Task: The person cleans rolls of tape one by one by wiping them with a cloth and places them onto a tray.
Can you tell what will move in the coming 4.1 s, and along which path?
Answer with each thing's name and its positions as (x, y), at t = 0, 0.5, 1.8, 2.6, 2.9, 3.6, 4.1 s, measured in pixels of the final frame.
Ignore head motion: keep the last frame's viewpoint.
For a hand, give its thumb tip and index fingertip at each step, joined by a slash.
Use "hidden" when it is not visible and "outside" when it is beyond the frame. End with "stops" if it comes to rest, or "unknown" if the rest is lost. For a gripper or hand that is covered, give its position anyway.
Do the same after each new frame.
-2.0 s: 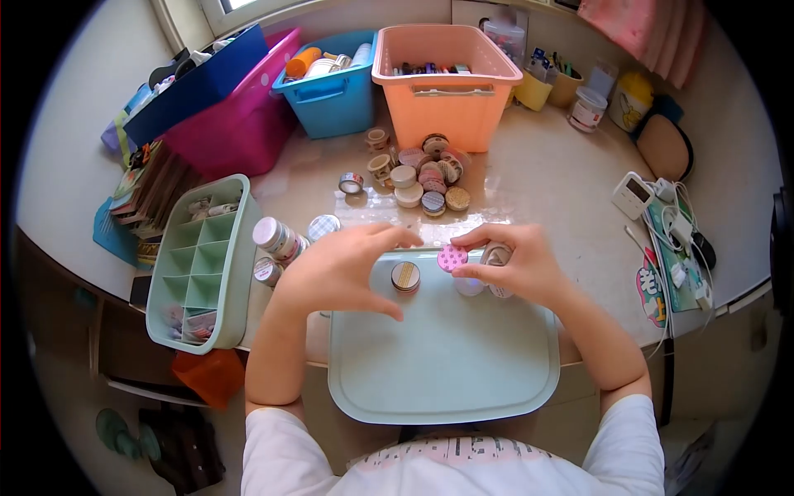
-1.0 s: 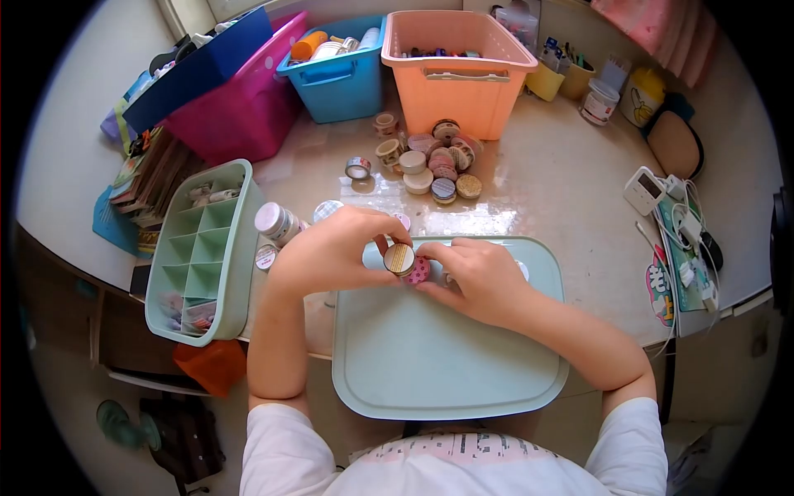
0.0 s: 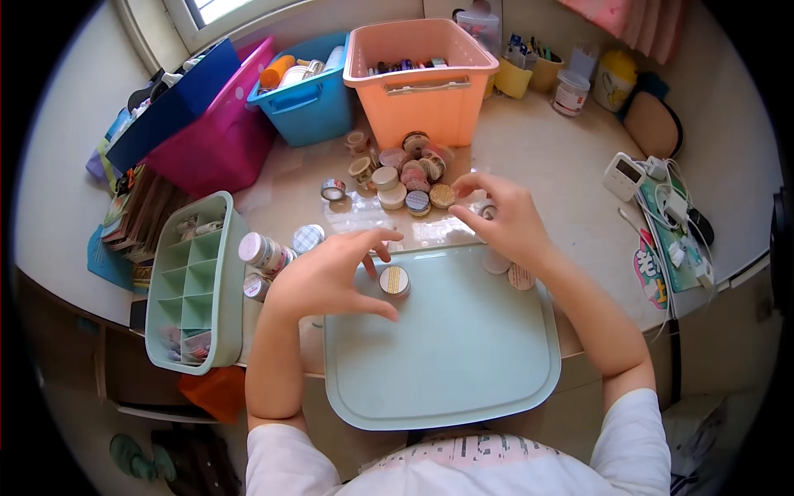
cream tape roll with yellow dots: hidden hidden (416, 210) (412, 238) (421, 244) (416, 239) (416, 232)
blue patterned tape roll: (417, 200) (419, 204) (446, 278) stops
white wiping cloth: (486, 211) hidden (461, 230) (458, 246) (446, 221) (432, 238) (446, 276)
left hand: (396, 313)/(403, 242) (393, 238)/(391, 211) (376, 227)/(389, 210) (418, 257)/(406, 220) (420, 272)/(403, 232) (418, 265)/(404, 229) (409, 253)/(399, 214)
right hand: (449, 216)/(455, 192) (420, 224)/(420, 192) (433, 270)/(439, 241) (411, 261)/(416, 226) (442, 233)/(439, 204) (459, 249)/(441, 242) (429, 247)/(423, 226)

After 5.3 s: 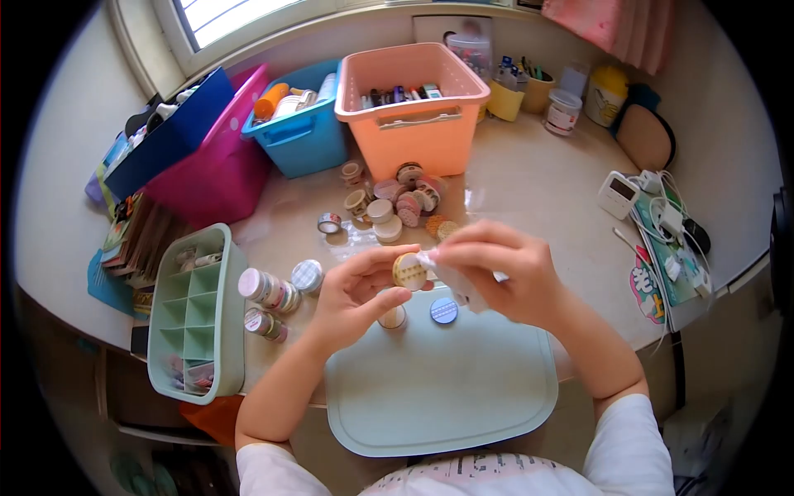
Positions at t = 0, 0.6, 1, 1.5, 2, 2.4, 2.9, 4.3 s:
white wiping cloth: (457, 280) (440, 283) (418, 286) (417, 292) (420, 290) (442, 294) (430, 297) (416, 295)
left hand: (408, 294)/(413, 247) (394, 269)/(408, 256) (404, 291)/(406, 264) (404, 294)/(402, 279) (401, 295)/(400, 284) (405, 297)/(403, 278) (414, 304)/(408, 263) (413, 298)/(418, 281)
right hand: (456, 263)/(438, 254) (427, 288)/(419, 263) (436, 286)/(423, 272) (438, 293)/(426, 282) (437, 298)/(435, 284) (442, 291)/(437, 274) (434, 294)/(432, 275) (435, 293)/(426, 283)

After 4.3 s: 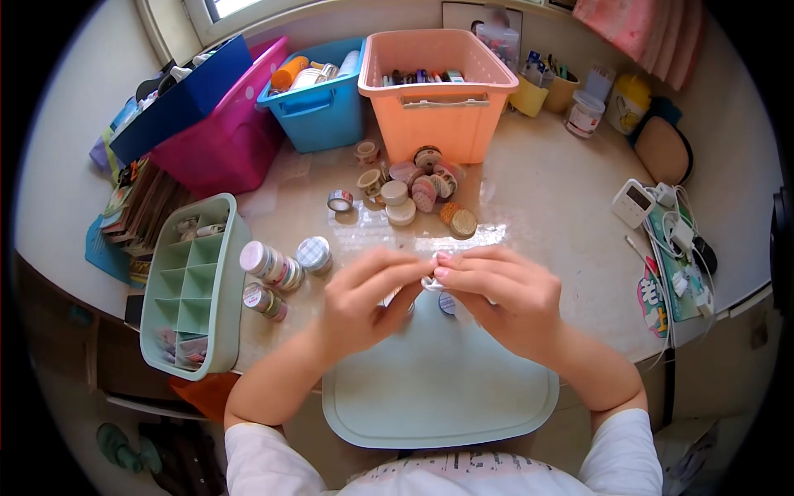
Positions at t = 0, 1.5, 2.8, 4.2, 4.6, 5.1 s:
blue patterned tape roll: (448, 303) (427, 297) (433, 271) (430, 273) (424, 269) (423, 256)
white wiping cloth: (432, 283) (469, 295) (435, 288) (449, 257) (413, 292) (475, 272)
left hand: (426, 286)/(435, 268) (431, 324)/(432, 264) (433, 301)/(428, 260) (429, 302)/(423, 250) (426, 306)/(422, 260) (416, 278)/(427, 224)
right hand: (451, 282)/(444, 270) (436, 322)/(434, 281) (457, 286)/(441, 269) (464, 257)/(457, 236) (451, 297)/(431, 287) (474, 232)/(462, 209)

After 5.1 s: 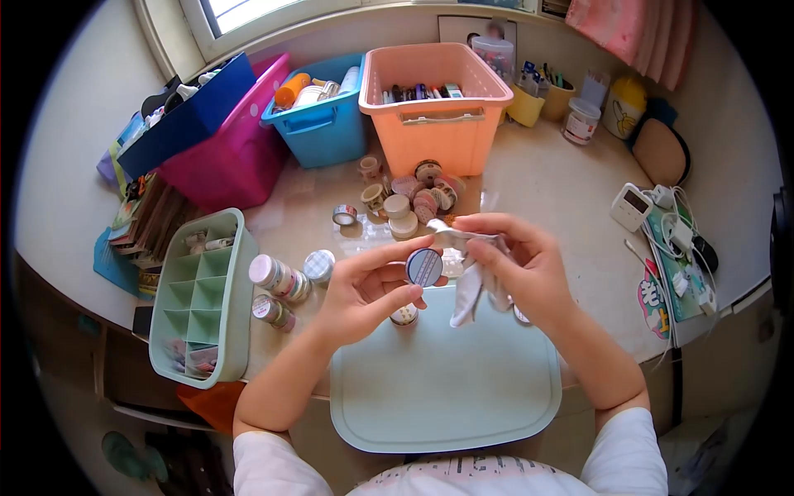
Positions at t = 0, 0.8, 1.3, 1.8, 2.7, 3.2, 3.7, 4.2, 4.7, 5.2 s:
blue patterned tape roll: (424, 267) (430, 274) (434, 277) (432, 278) (437, 283) (434, 279) (440, 272) (438, 274) (406, 286) (403, 306)
white wiping cloth: (473, 280) (442, 278) (452, 288) (453, 289) (457, 293) (462, 303) (462, 303) (458, 302) (487, 300) (500, 238)
left hand: (417, 288)/(427, 236) (418, 283)/(414, 268) (431, 292)/(422, 275) (433, 295)/(423, 269) (426, 291)/(420, 278) (424, 288)/(424, 261) (429, 284)/(427, 261) (428, 289)/(424, 258) (410, 306)/(402, 265) (404, 334)/(405, 287)
right hand: (471, 243)/(460, 222) (450, 279)/(447, 262) (452, 282)/(451, 259) (455, 284)/(454, 268) (451, 287)/(446, 272) (450, 284)/(449, 269) (450, 275)/(449, 260) (451, 274)/(449, 258) (463, 256)/(464, 250) (487, 227)/(480, 215)

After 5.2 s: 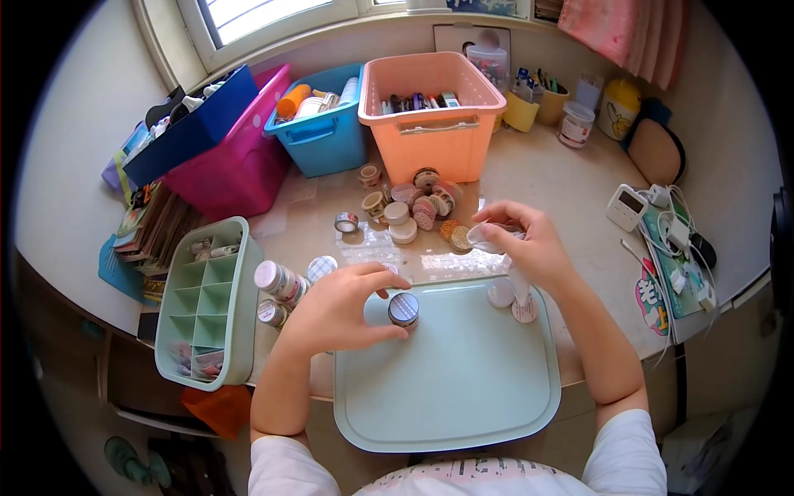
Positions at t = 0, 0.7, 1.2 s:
white wiping cloth: (495, 241) (491, 277) (500, 427)
pale pink patterned tape roll: hidden (431, 232) (449, 412)
left hand: (405, 334)/(405, 289) (409, 277)/(395, 238) (457, 430)/(430, 375)
right hand: (482, 231)/(476, 219) (438, 234)/(444, 215) (488, 400)/(489, 368)

